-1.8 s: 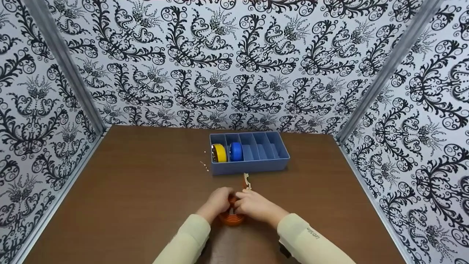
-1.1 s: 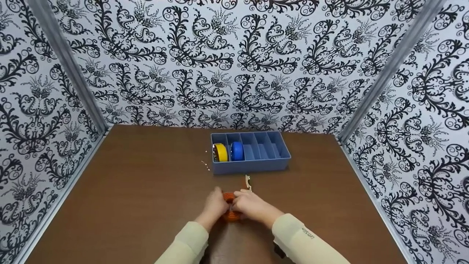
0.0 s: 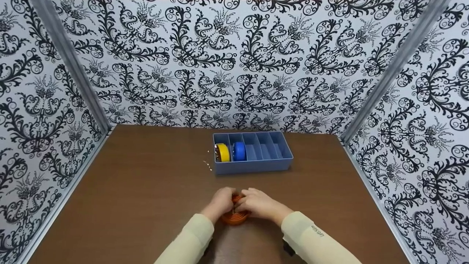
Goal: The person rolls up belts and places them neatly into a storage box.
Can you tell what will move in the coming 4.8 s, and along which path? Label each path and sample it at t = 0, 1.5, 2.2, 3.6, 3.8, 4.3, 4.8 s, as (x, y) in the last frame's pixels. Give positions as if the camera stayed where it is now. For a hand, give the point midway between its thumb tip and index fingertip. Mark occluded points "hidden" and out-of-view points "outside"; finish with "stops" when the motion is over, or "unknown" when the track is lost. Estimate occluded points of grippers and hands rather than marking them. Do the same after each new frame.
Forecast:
orange belt: (235, 210) (232, 209) (234, 208) (241, 196) (242, 194) (249, 183) (256, 166)
left hand: (236, 202) (231, 203) (232, 216) (238, 206) (240, 203) (249, 191) (259, 176)
right hand: (240, 216) (238, 219) (239, 218) (249, 190) (250, 190) (249, 198) (260, 178)

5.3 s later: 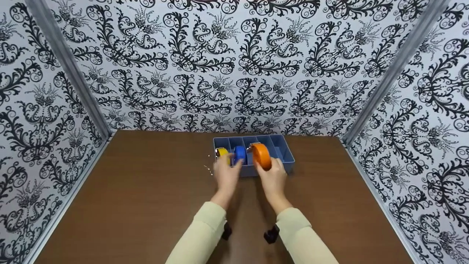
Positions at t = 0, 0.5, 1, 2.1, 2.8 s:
orange belt: (261, 155) (257, 149) (258, 146) (251, 150) (252, 151)
left hand: (240, 160) (225, 160) stops
right hand: (262, 164) (258, 157) (258, 154) (255, 160) (255, 158)

